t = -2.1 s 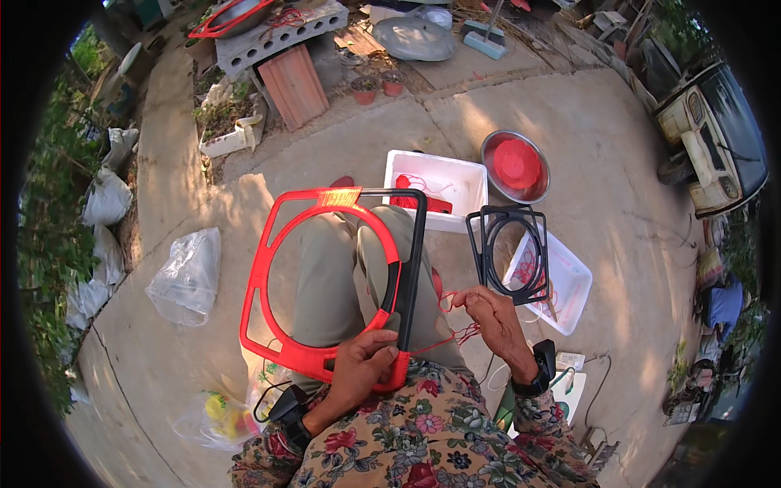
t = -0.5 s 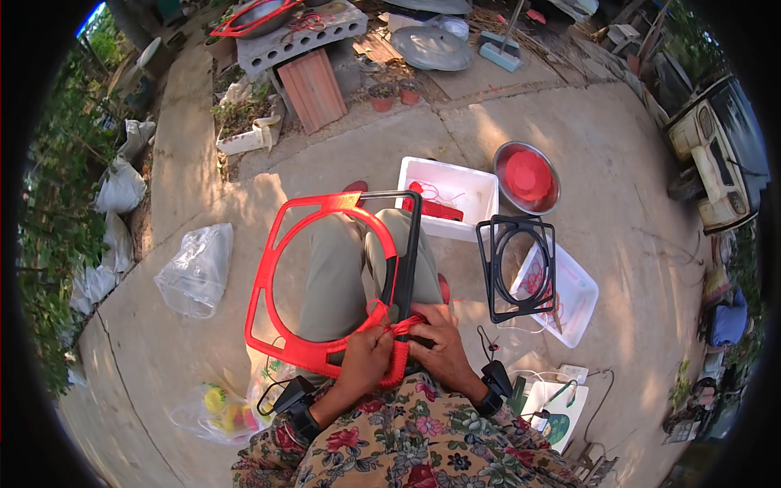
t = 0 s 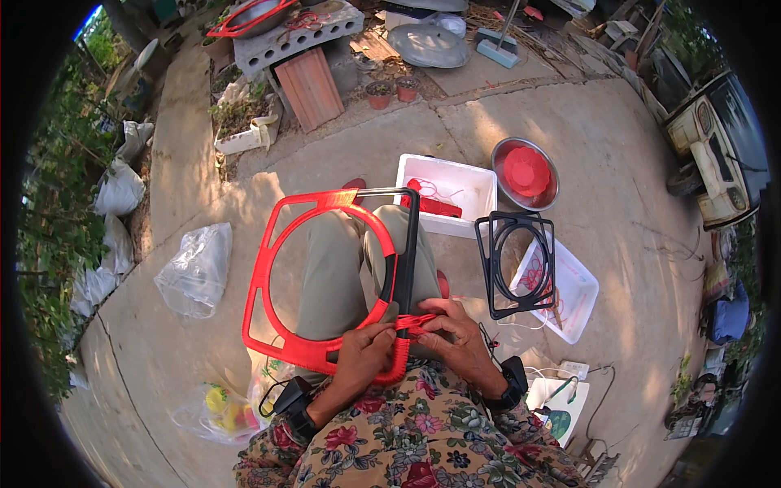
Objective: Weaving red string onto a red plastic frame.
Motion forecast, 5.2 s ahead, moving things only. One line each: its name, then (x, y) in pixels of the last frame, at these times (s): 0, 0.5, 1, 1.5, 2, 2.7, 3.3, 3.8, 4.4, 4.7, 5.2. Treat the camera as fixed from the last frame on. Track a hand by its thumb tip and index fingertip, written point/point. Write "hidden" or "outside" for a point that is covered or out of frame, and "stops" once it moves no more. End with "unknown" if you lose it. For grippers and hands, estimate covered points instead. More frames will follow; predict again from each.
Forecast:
bundle of red string: (416, 323) (599, 310) (491, 318) (530, 346) (546, 331) (516, 369) (554, 343) (480, 282) (378, 325) stops
left hand: (392, 332)/(401, 333) (406, 350)/(411, 343) (404, 348)/(408, 339) (404, 350)/(408, 332) (400, 341)/(399, 319) (398, 334)/(401, 334) (408, 334)/(414, 326) (377, 313)/(384, 317) (369, 331)/(372, 319) (374, 331)/(380, 323) (372, 329)/(379, 325)
right hand: (423, 342)/(427, 334) (608, 300)/(602, 309) (477, 322)/(476, 315) (504, 351)/(507, 354) (547, 317)/(533, 324) (514, 365)/(516, 377) (524, 345)/(514, 348) (468, 287)/(473, 277) (383, 335)/(373, 335) (387, 333)/(376, 327) (384, 337)/(385, 311)

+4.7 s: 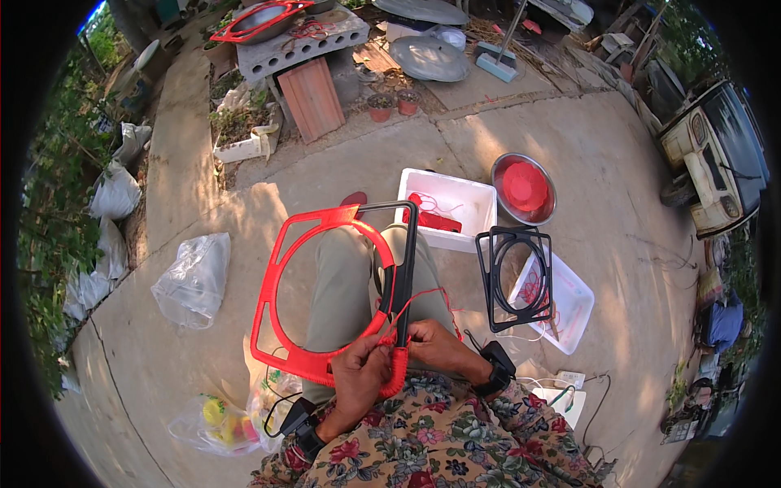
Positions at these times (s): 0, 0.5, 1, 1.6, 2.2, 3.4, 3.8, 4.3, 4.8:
bundle of red string: (390, 340) (392, 337) (612, 320) (444, 330) (489, 320) (498, 325) (400, 329) (415, 325) (418, 319)
left hand: (383, 347)/(389, 339) (381, 345)/(387, 341) (389, 345)/(394, 341) (395, 345)/(400, 346) (397, 345)/(401, 338) (401, 352)/(406, 349) (396, 343)/(394, 333) (395, 340)/(397, 344) (396, 346)/(398, 345)
right hand: (395, 349)/(384, 342) (395, 353)/(394, 328) (624, 305)/(617, 314) (440, 339)/(446, 332) (477, 332)/(475, 324) (485, 326)/(491, 321) (406, 337)/(410, 330) (432, 344)/(432, 337) (421, 343)/(416, 344)

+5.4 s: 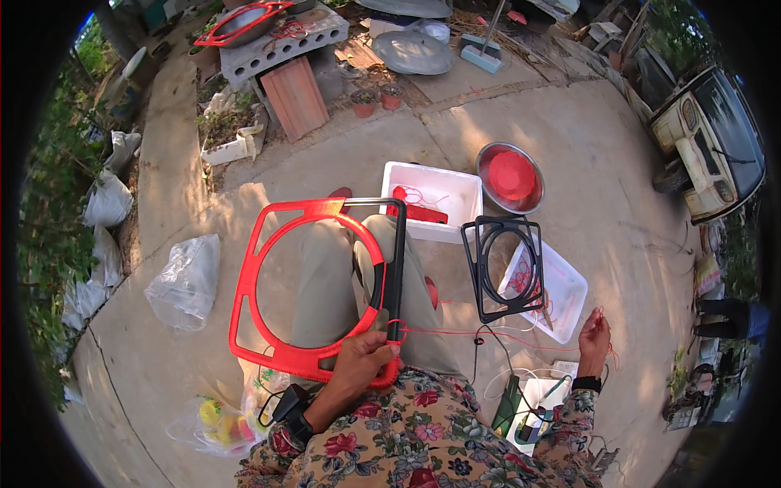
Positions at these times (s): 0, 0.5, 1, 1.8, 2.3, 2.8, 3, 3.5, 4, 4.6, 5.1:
red and black plastic frame: (318, 288) (325, 284) (332, 283) (335, 285) (339, 283) (341, 281) (339, 279) (338, 278) (332, 276) (327, 282) (320, 285)
bundle of red string: (598, 321) (447, 325) (457, 347) (478, 332) (479, 329) (478, 327) (476, 323) (452, 288) (383, 324) (390, 334) (397, 334)
left hand: (395, 348)/(398, 344) (397, 346)/(400, 340) (392, 340)/(396, 348) (399, 344)/(404, 350) (399, 352)/(402, 356) (398, 352)/(403, 355) (396, 355)/(403, 352) (373, 356)/(385, 349) (356, 362)/(372, 327) (372, 363)/(377, 330) (378, 365)/(377, 335)
right hand: (599, 316)/(597, 308) (439, 341)/(438, 329) (451, 363)/(444, 350) (472, 343)/(466, 338) (472, 341)/(466, 333) (468, 349)/(459, 337) (469, 340)/(462, 331) (444, 304)/(444, 297) (381, 343)/(372, 342) (377, 358)/(377, 359) (384, 352)/(386, 358)

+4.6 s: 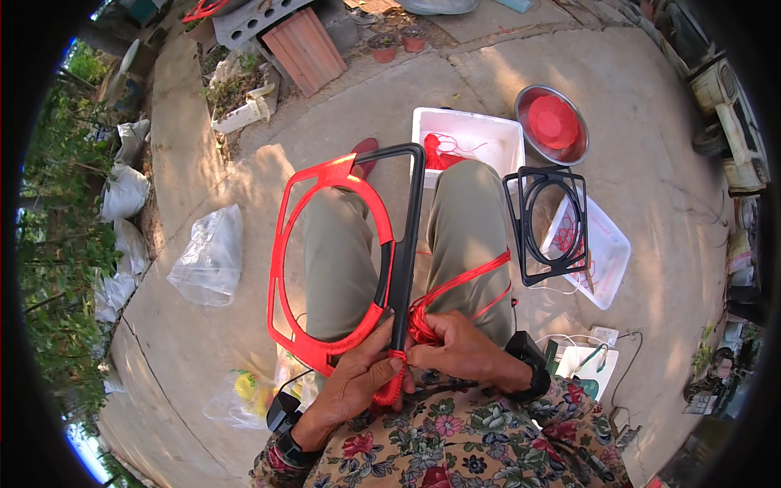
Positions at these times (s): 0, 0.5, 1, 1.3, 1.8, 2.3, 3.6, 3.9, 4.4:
red and black plastic frame: (344, 266) (337, 267) (326, 266) (327, 267) (328, 268) (328, 266) (334, 272) stops
bundle of red string: (422, 325) (430, 319) (442, 311) (439, 314) (439, 316) (436, 315) (444, 318) (439, 314) (432, 314)
left hand: (403, 361)/(407, 318) (410, 357)/(407, 319) (402, 353)/(401, 313) (402, 354)/(400, 315) (404, 349)/(399, 315) (406, 345)/(403, 312) (412, 359)/(419, 329) (406, 349)/(413, 340) (399, 348)/(405, 342)
right hand: (409, 354)/(408, 354) (416, 341)/(418, 347) (422, 337)/(418, 337) (412, 344)/(412, 341) (415, 345)/(416, 342) (424, 336)/(434, 339) (428, 342)/(431, 344) (422, 341)/(421, 341) (414, 337)/(414, 341)

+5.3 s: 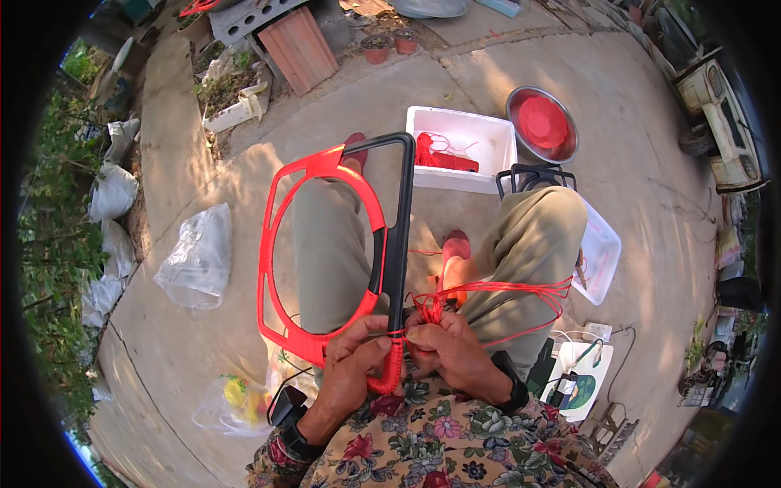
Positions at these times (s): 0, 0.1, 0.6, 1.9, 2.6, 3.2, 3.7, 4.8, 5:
bundle of red string: (431, 307) (431, 303) (440, 322) (471, 311) (424, 316) (423, 294) (393, 289) (413, 270) (403, 267)
left hand: (386, 340)/(393, 327) (387, 333)/(391, 319) (389, 333)/(393, 326) (387, 327)/(401, 328) (403, 325)/(400, 298) (396, 322)/(393, 299) (394, 327)/(380, 292) (402, 295)/(408, 289) (399, 294)/(403, 286)
right hand: (412, 329)/(410, 332) (413, 325)/(410, 327) (418, 340)/(419, 343) (449, 337)/(462, 341) (417, 323)/(412, 310) (429, 287)/(424, 272) (405, 322)/(408, 315) (449, 312)/(443, 303) (436, 309)/(428, 299)

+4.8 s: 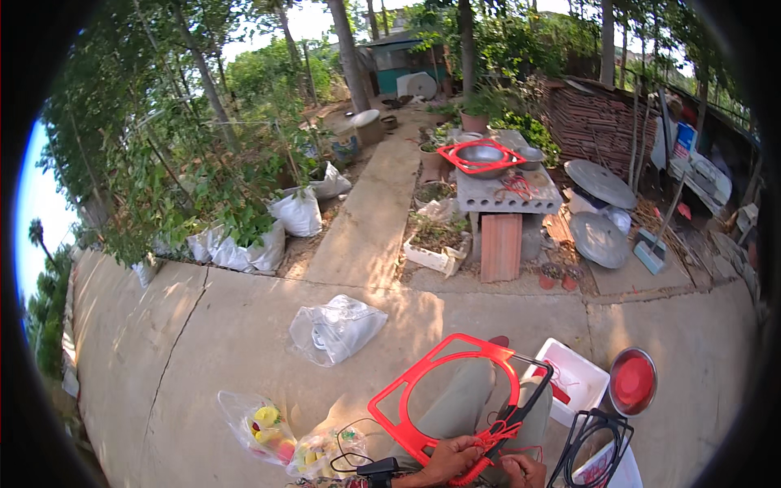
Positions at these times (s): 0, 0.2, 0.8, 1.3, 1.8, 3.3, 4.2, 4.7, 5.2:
red and black plastic frame: (459, 401) (451, 401) (452, 399) (449, 405) (443, 405) (456, 398) (450, 403) (459, 401) (460, 400)
bundle of red string: (498, 436) (494, 431) (499, 423) (500, 428) (507, 418) hidden (577, 430) (540, 435) (488, 438)
left hand: (480, 447)/(483, 447) (477, 447)/(481, 445) (492, 444)/(495, 433) (492, 446)/(496, 431) (489, 437)/(490, 415) (506, 443)/(504, 453) (493, 447)/(493, 455) (480, 449)/(487, 450) (480, 449)/(484, 435)
right hand: (505, 465)/(502, 461) (502, 458)/(497, 454) (513, 442)/(516, 428) (503, 450)/(497, 441) (526, 416)/(522, 414) (610, 409)/(603, 414) (597, 409)/(591, 410) (546, 429)/(544, 426) (489, 443)/(493, 439)

